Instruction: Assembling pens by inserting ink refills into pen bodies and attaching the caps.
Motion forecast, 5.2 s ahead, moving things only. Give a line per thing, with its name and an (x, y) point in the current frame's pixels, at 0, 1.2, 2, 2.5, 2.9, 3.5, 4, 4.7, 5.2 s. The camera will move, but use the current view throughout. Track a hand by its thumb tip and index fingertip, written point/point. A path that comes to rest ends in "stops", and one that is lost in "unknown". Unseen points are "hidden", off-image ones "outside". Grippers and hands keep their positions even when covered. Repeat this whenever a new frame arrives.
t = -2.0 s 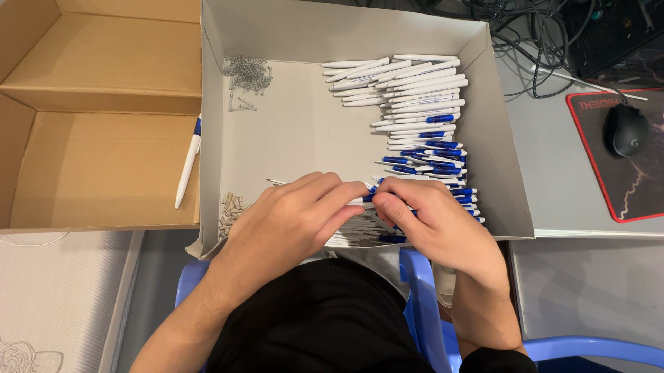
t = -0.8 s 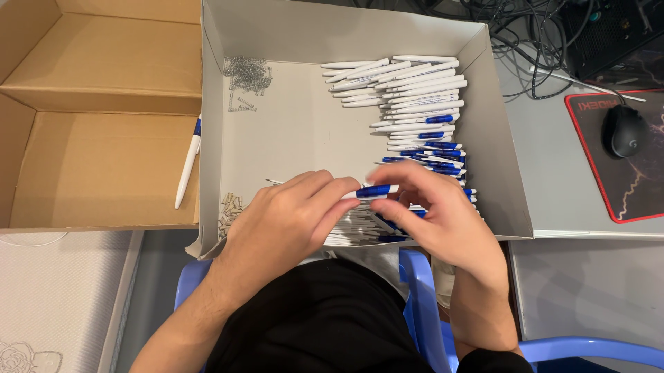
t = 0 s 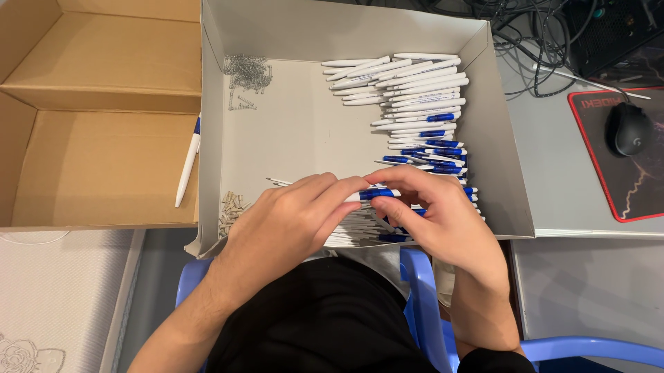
left hand: (351, 207)/(362, 178) (358, 212)/(337, 197) (353, 211)/(356, 192) (359, 217)/(355, 188) (358, 218)/(349, 194) (357, 213)/(347, 195) (351, 210)/(352, 190) (357, 215)/(346, 201) (358, 214)/(345, 206)
right hand: (377, 201)/(365, 182) (376, 204)/(371, 192) (386, 184)/(407, 230) (380, 191)/(393, 222) (376, 200)/(374, 204) (378, 202)/(375, 198) (378, 205)/(371, 189) (374, 207)/(369, 205) (375, 206)/(371, 202)

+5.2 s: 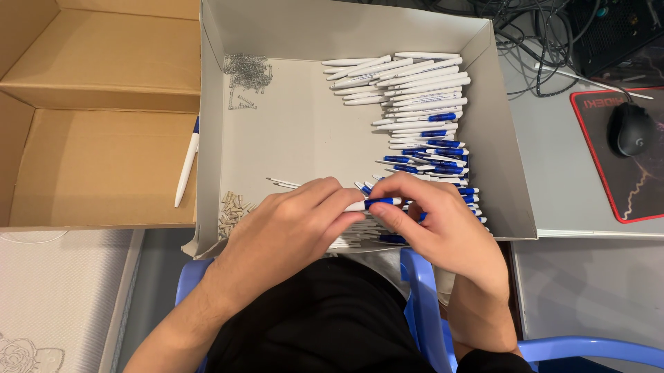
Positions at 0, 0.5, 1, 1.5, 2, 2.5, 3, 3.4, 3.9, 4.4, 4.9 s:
white pen with blue cap: (349, 206) (348, 207) (351, 200) (361, 199) (286, 150) (147, 143) (180, 174) (183, 186) stops
thin white ink refill: hidden hidden hidden hidden (307, 188) (307, 188) (307, 188) (307, 188) (307, 188) (305, 185) (348, 147)
left hand: (359, 214)/(346, 206) (357, 214)/(348, 209) (350, 209)/(335, 203) (345, 205)/(331, 213) (268, 158)/(275, 137) (151, 144)/(150, 143) (190, 174)/(179, 164) (182, 162)/(174, 161) (253, 159)/(260, 171) (267, 178)/(264, 182) (303, 138)/(293, 143)
right hand: (376, 206)/(372, 202) (372, 209)/(368, 206) (377, 204)/(369, 179) (384, 209)/(386, 198) (400, 207)/(382, 186) (405, 199)/(403, 203) (405, 200)/(403, 205) (427, 187)/(422, 182) (387, 169)/(390, 170) (389, 171)/(386, 173) (369, 162)/(358, 141)

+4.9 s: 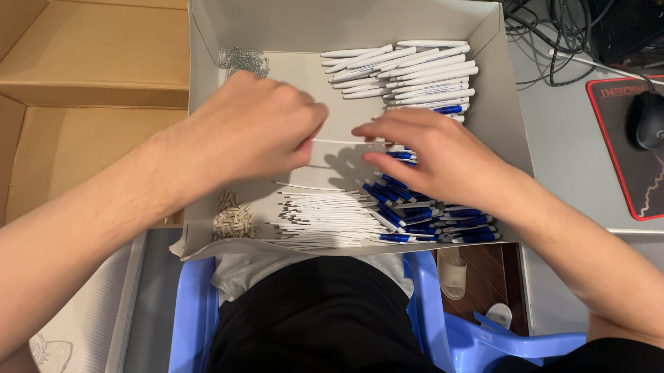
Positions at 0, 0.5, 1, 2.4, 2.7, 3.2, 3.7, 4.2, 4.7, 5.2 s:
thin white ink refill: (343, 142) (358, 137) (359, 143) (360, 140) (360, 141) (361, 142) (365, 127) (383, 105) (381, 113) (378, 123)
small metal spring: hidden hidden hidden hidden hidden hidden (278, 80) (367, 125) hidden hidden
left hand: (297, 133)/(287, 138) (236, 80)/(235, 86) (227, 85)/(234, 95) (252, 86)/(244, 84) (235, 78)/(249, 91) (254, 79)/(246, 85) (265, 68)/(278, 75) (367, 137)/(373, 115) (310, 113)/(324, 106) (275, 92)/(275, 76)
right hand: (365, 158)/(354, 135) (386, 149)/(377, 149) (383, 151)/(378, 155) (383, 147)/(382, 155) (384, 147)/(383, 155) (384, 149)/(384, 156) (388, 143)/(377, 137) (378, 124)/(374, 126) (378, 131)/(386, 133) (381, 132)/(383, 128)

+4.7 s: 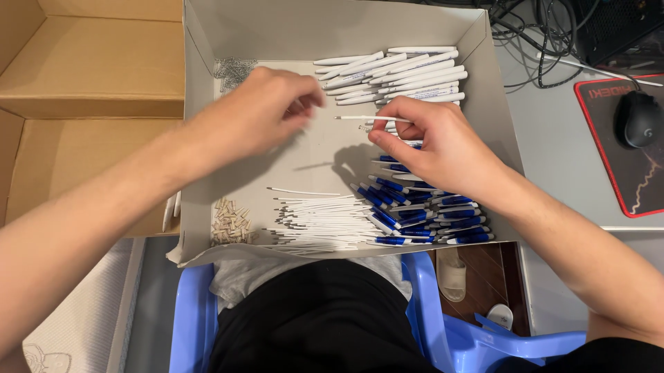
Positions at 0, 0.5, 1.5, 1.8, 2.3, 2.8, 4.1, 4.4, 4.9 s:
thin white ink refill: (376, 118) (372, 128) (358, 151) (358, 156) (365, 158) (364, 159) (356, 176) (362, 180) (360, 163)
small metal spring: hidden hidden hidden hidden (319, 157) (324, 156) (341, 177) (340, 171) (338, 161)
left hand: (307, 120)/(320, 112) (273, 99)/(272, 84) (298, 188)/(302, 200) (297, 190)/(294, 202) (308, 158)/(307, 164) (310, 158)/(307, 165) (335, 180)/(335, 184) (342, 165)/(342, 176) (346, 185)/(343, 151)
right hand: (373, 136)/(381, 138) (376, 136)/(378, 132) (375, 149)/(375, 167) (372, 157)/(370, 168) (377, 166)/(372, 171) (378, 166)/(371, 168) (373, 176)/(359, 174) (372, 176)/(373, 196) (373, 164)/(367, 174)

